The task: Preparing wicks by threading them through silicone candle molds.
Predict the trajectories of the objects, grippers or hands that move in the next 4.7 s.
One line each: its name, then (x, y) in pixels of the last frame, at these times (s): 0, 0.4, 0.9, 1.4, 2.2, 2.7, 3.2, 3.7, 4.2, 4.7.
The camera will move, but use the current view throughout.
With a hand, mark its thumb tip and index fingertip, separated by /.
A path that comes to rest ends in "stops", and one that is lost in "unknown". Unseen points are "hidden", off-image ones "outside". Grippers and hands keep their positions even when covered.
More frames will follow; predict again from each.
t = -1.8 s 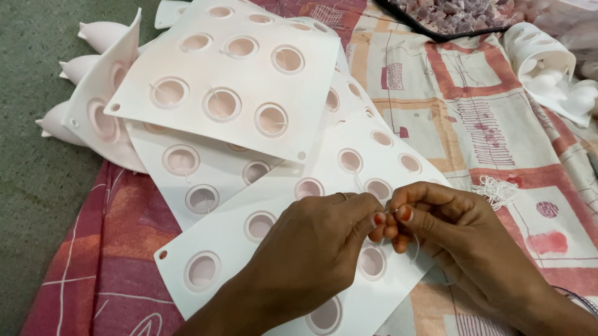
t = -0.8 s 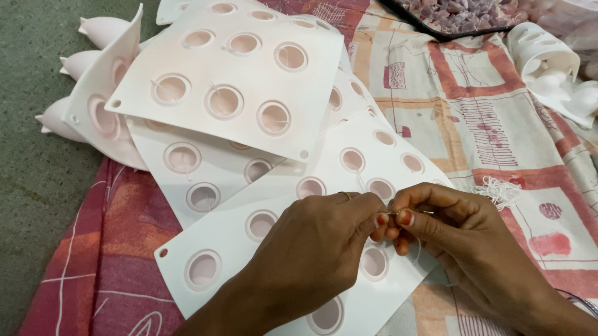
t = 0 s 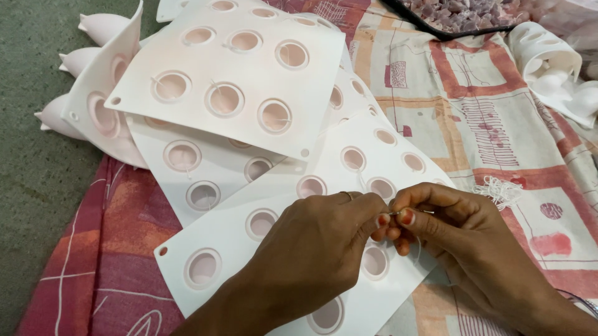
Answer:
white silicone candle mold: (320, 244) (320, 244) (320, 244) (320, 244) (329, 233) (332, 232) (331, 233) (335, 238) (336, 242) (335, 246)
long metal needle: (392, 214) (392, 214) (389, 220) (392, 217) (519, 125) (471, 215) (442, 225) (405, 231) (385, 227) (326, 202)
short white wick: (418, 244) (415, 244) (402, 232) (401, 222) (570, 152) (532, 233) (512, 246) (449, 263) (403, 256) hidden
left hand: (372, 223)/(372, 230) (370, 224)/(371, 230) (366, 235)/(368, 236) (377, 227)/(373, 233) (380, 249)/(370, 232) (337, 210)/(358, 205) (340, 210)/(360, 203) (342, 210)/(359, 200) (346, 215)/(364, 198) (368, 213)/(368, 214)
right hand: (407, 215)/(391, 218) (406, 216)/(391, 218) (404, 227)/(396, 219) (407, 222)/(403, 211) outside/(595, 133) (561, 212)/(566, 207) (519, 233)/(532, 221) (456, 268)/(469, 244) (410, 268)/(427, 253) (392, 245)/(398, 234)

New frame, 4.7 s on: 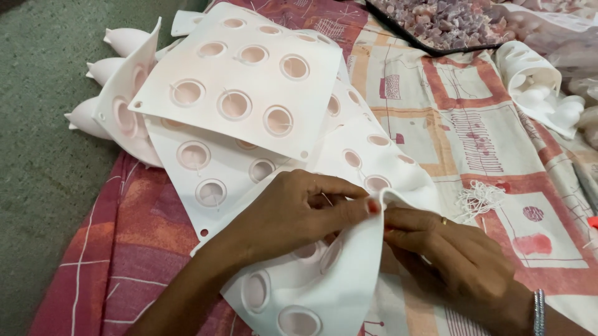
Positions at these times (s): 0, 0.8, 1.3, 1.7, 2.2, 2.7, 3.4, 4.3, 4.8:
long metal needle: (329, 201) (389, 231) (400, 236) (399, 223) (426, 227) (443, 218) (457, 208) (456, 188) (402, 203)
left hand: (366, 210)/(367, 212) (373, 227)/(383, 226) (390, 241)/(397, 226) (402, 280)/(400, 186) (384, 277)/(395, 229) (389, 257)/(396, 240) (385, 246)/(392, 248) (382, 217)/(389, 209) (390, 201)/(393, 192)
right hand: (388, 240)/(394, 229) (415, 234)/(419, 211) (396, 247)/(395, 241) (415, 235)/(410, 224) (459, 223)/(452, 211) (473, 209)/(475, 198) (471, 208)/(468, 196) (478, 183)/(472, 175) (416, 227)/(414, 217)

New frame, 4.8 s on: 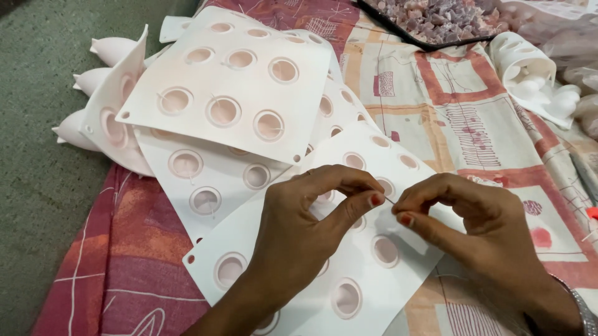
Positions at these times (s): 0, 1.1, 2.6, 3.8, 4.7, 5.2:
long metal needle: (390, 201) (350, 171) (355, 206) (355, 210) (358, 248) (355, 238)
bundle of white wicks: hidden (505, 187) (471, 160) (449, 174) stops
left hand: (375, 200)/(378, 191) (343, 187)/(361, 192) (370, 225)/(364, 224) (369, 230)/(371, 222) (372, 271)/(368, 262) (364, 246)/(355, 255)
right hand: (406, 224)/(404, 214) (511, 191)/(502, 185) (475, 169)/(465, 151) (393, 242)/(387, 215) (458, 276)/(452, 253) unknown

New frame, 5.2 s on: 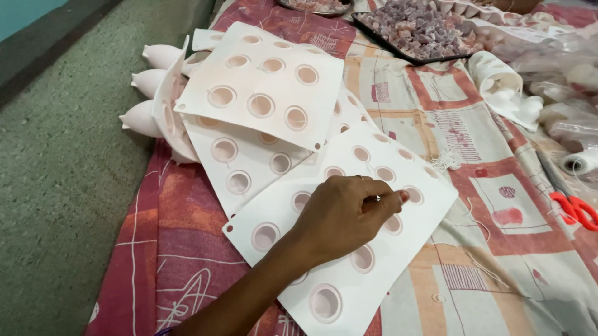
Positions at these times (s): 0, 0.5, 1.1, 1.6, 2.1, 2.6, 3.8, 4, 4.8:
long metal needle: (392, 194) (396, 189) (370, 144) (363, 139) (359, 147) (359, 148) (355, 153) (356, 153) (381, 128)
short white wick: hidden hidden (378, 113) (376, 152) (368, 159) (367, 160) (367, 167) (368, 166) (391, 125)
left hand: (403, 196)/(390, 210) (392, 189)/(399, 201) (368, 151)/(375, 156) (360, 148)/(364, 144) (356, 151)/(354, 150) (353, 152)/(355, 153) (352, 156)/(349, 158) (352, 158)/(349, 160) (363, 157)/(334, 137)

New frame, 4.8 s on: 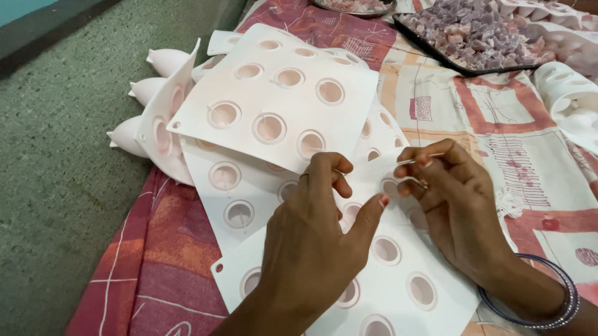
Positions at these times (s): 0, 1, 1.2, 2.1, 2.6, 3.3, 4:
white silicone candle mold: (357, 266) (337, 208) (333, 204) (339, 215) (345, 221) (333, 243) (369, 287)
long metal needle: (411, 161) (454, 217) (467, 232) (420, 254) (410, 250) hidden hidden
short white wick: (426, 161) (500, 241) (523, 265) (489, 299) (427, 273) hidden hidden
left hand: (382, 206)/(346, 174) (343, 183)/(348, 189) (329, 182)/(339, 190) (336, 193)/(344, 202) (356, 206)/(362, 218) (388, 219)/(413, 234) (419, 288)/(413, 258)

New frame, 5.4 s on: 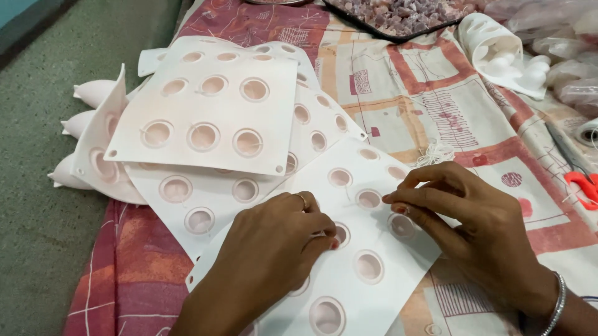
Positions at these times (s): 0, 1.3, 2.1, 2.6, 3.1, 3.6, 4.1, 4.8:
white silicone candle mold: (327, 247) (315, 261) (327, 260) (332, 266) (345, 253) hidden hidden (355, 275)
long metal needle: (385, 200) (364, 188) (399, 144) (405, 138) (399, 148) (400, 142) (402, 142) (443, 118)
left hand: (335, 244)/(329, 241) (320, 202)/(307, 206) (317, 197)/(299, 192) (283, 204)/(280, 202) (387, 297)/(381, 250) unknown
right hand: (404, 215)/(393, 197) (372, 202)/(363, 187) (409, 145)/(403, 140) (411, 141)/(404, 137) (403, 157)/(396, 149) (400, 154)/(397, 147) (403, 152)/(399, 147) (441, 124)/(422, 126)

